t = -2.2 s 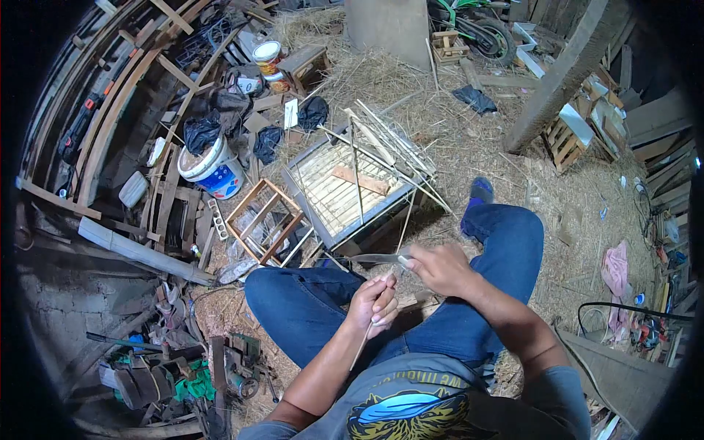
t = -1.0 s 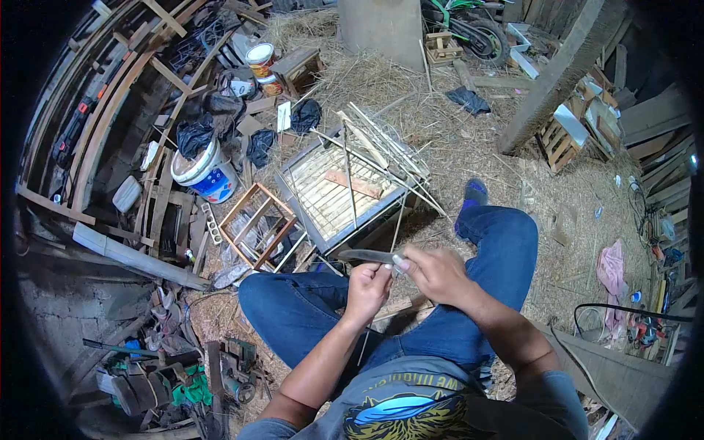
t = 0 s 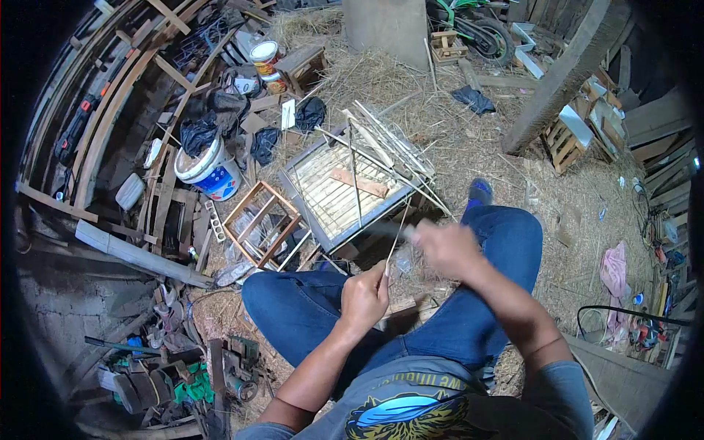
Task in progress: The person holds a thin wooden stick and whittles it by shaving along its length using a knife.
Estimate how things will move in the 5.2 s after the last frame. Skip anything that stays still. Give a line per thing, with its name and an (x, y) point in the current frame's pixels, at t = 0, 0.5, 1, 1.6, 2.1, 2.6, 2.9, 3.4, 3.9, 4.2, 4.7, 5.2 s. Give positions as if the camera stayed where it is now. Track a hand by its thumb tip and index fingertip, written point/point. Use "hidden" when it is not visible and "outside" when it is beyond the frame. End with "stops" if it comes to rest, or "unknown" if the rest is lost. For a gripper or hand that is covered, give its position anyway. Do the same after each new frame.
thin wooden stick: (386, 267) (384, 270) (396, 258) (396, 199) (393, 207) (393, 211) (390, 214) (391, 220) (387, 247) (381, 254) (378, 258) (381, 262)
knife with steel blade: (398, 230) (387, 244) (432, 149) (379, 248) (397, 225) (382, 244) (374, 251) (381, 249) (417, 217) (392, 237) (400, 218) (394, 220)
left hand: (387, 273)/(388, 264) (384, 273)/(384, 264) (392, 265)/(403, 271) (384, 253)/(392, 266) (382, 261)/(391, 257) (382, 264)/(391, 256) (380, 262)/(382, 268) (382, 265)/(383, 255) (380, 267)/(380, 261) (377, 263)/(388, 269) stops
right hand: (416, 236)/(427, 236) (404, 245)/(416, 247) (421, 174)/(422, 186) (398, 250)/(409, 251) (414, 230)/(423, 232) (402, 249)/(408, 248) (396, 253)/(408, 252) (406, 251)/(415, 249) (432, 222)/(442, 225) (408, 241)/(416, 241) (415, 221)/(423, 225) (412, 221)/(417, 226)

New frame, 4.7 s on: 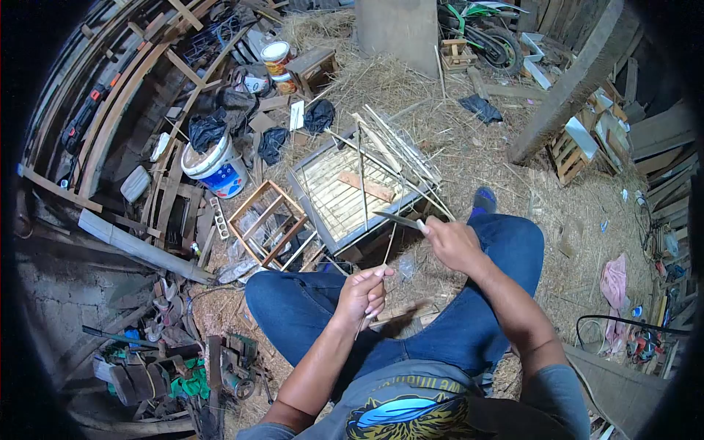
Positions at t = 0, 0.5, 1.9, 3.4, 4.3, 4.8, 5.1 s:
knife with steel blade: (408, 222) (402, 224) (401, 229) (396, 235) (376, 258) (376, 258) (388, 238)
right hand: (422, 226)/(430, 230) (419, 226)/(424, 231) (413, 236)/(423, 239) (407, 243)/(416, 247) (398, 257)/(407, 258) (399, 257)/(411, 257) (404, 242)/(412, 243)

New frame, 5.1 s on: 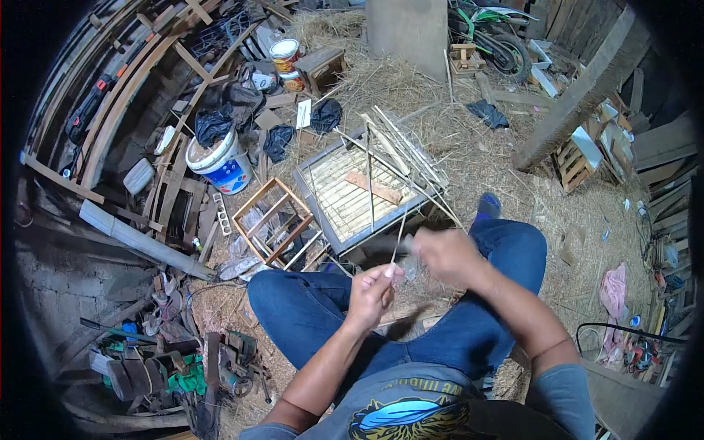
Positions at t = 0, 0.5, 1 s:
knife with steel blade: (398, 241) (401, 231) (386, 258)
right hand: (414, 246)/(421, 247) (418, 233)/(427, 236) (408, 259)/(414, 258)

